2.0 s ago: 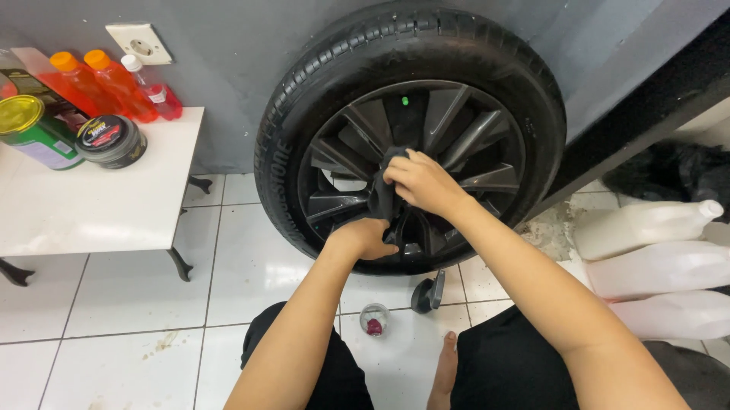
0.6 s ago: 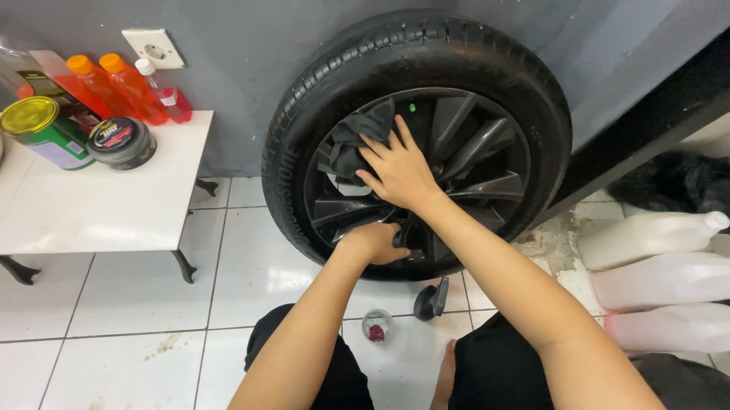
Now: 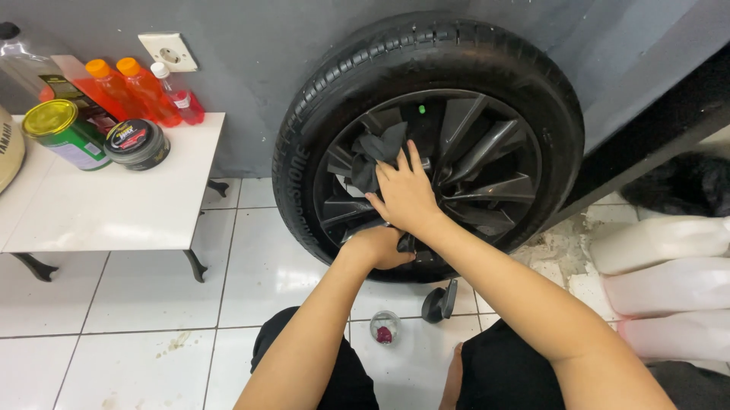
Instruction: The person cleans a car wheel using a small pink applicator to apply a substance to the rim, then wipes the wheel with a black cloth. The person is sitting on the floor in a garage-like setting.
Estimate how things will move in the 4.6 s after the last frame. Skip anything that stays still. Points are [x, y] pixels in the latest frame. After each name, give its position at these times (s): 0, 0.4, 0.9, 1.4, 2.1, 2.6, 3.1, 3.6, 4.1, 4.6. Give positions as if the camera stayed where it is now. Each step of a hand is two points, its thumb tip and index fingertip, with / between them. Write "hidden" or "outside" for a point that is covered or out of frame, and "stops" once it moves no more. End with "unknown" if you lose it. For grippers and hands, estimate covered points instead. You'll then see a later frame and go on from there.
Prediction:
black cloth: [376, 155] [392, 167] [439, 176] [455, 155] [493, 168] [504, 147] [466, 166] [476, 213] [497, 196] [505, 192]
left hand: [411, 256]/[399, 239] [409, 256]/[397, 234] [410, 256]/[399, 234] [409, 256]/[399, 228] [406, 257]/[396, 231] [409, 256]/[400, 230] [407, 256]/[397, 231] [413, 245]/[404, 219] [400, 232]/[394, 200] [393, 220]/[386, 197]
right hand: [365, 194]/[378, 165] [393, 199]/[396, 177] [438, 177]/[441, 175] [448, 163]/[459, 154] [483, 173]/[500, 172] [492, 159]/[502, 159] [451, 185]/[452, 180] [477, 212]/[470, 205] [497, 190]/[490, 176] [494, 202]/[498, 183]

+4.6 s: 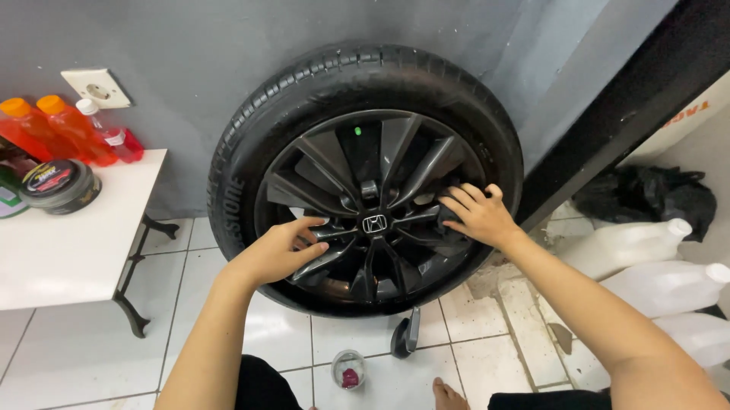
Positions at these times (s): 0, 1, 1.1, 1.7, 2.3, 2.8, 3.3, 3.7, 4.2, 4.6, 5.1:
black cloth: [452, 207] [436, 217] [410, 229] [405, 225] [410, 226] [420, 222] [405, 222] [407, 225] [439, 212] [462, 212] [449, 241]
left hand: [326, 246]/[321, 223] [332, 260]/[319, 238] [332, 262]/[317, 239] [330, 263]/[319, 239] [333, 261]/[320, 239] [333, 265]/[320, 242] [332, 267]/[323, 243] [329, 269]/[320, 244] [332, 268]/[321, 243] [329, 270]/[317, 242] [332, 269]/[323, 243]
right hand: [442, 218]/[443, 198] [443, 200]/[438, 192] [413, 229]/[403, 222] [411, 227]/[406, 223] [403, 225]/[400, 217] [423, 211]/[416, 202] [407, 228]/[400, 210] [406, 231]/[398, 217] [427, 211]/[436, 204] [453, 216]/[464, 216] [439, 246]/[440, 236]

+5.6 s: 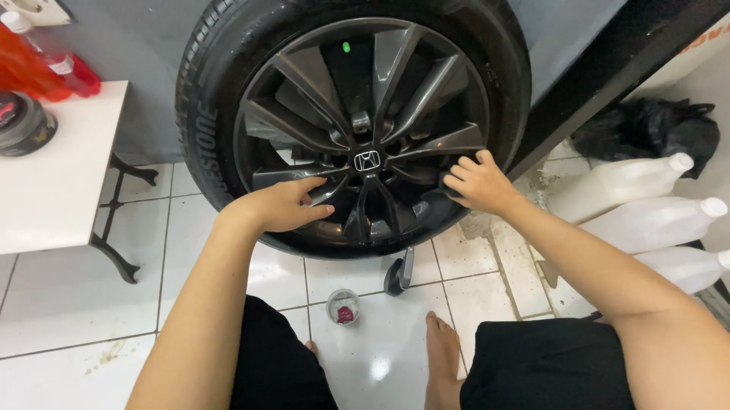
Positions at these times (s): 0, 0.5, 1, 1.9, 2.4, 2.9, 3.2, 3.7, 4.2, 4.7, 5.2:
black cloth: [455, 190] [444, 192] [420, 187] [388, 192] [379, 217] [379, 230] [379, 225] [379, 235] [356, 258] [308, 232] [322, 190]
left hand: [328, 210]/[317, 184] [332, 210]/[322, 184] [333, 209]/[323, 183] [330, 208]/[320, 183] [330, 206]/[321, 181] [324, 205]/[315, 179] [329, 202]/[321, 176] [327, 201]/[319, 176] [297, 144]/[293, 136] [266, 137]/[260, 128] [271, 129]/[266, 120]
right hand: [452, 192]/[453, 183] [449, 195]/[440, 187] [421, 185]/[415, 186] [391, 197]/[389, 198] [387, 225]/[381, 228] [386, 239]/[381, 246] [386, 233]/[382, 238] [389, 246]/[377, 246] [355, 246]/[352, 251] [309, 226]/[294, 224] [329, 198]/[312, 189]

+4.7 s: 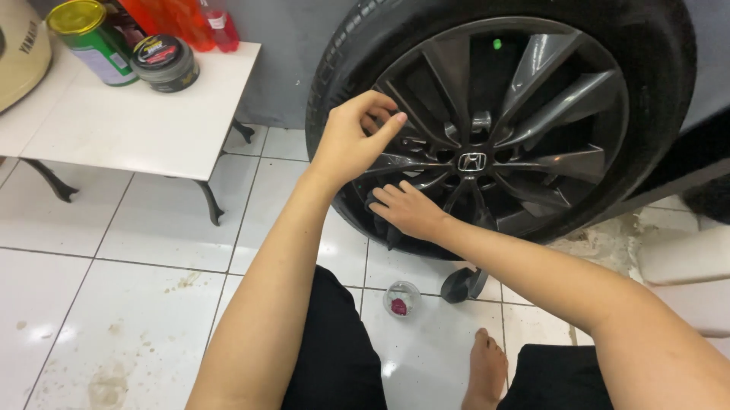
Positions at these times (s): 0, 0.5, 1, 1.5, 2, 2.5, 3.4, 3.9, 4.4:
black cloth: [388, 219] [415, 181] [420, 163] [392, 176] [393, 85] [409, 156] [470, 174] [502, 167] [528, 114]
left hand: [402, 117]/[395, 107] [410, 110]/[405, 101] [399, 108]/[392, 100] [385, 88]/[378, 93] [357, 70]/[355, 80] [373, 79]/[367, 86] [368, 85]/[360, 87] [401, 121]/[398, 110] [413, 133]/[409, 120]
right hand: [389, 213]/[377, 207] [419, 190]/[407, 178] [415, 181]/[405, 174] [386, 189]/[370, 186] [405, 115]/[406, 121] [396, 147]/[401, 144] [466, 161]/[479, 165] [489, 136]/[507, 142] [533, 77]/[526, 75]

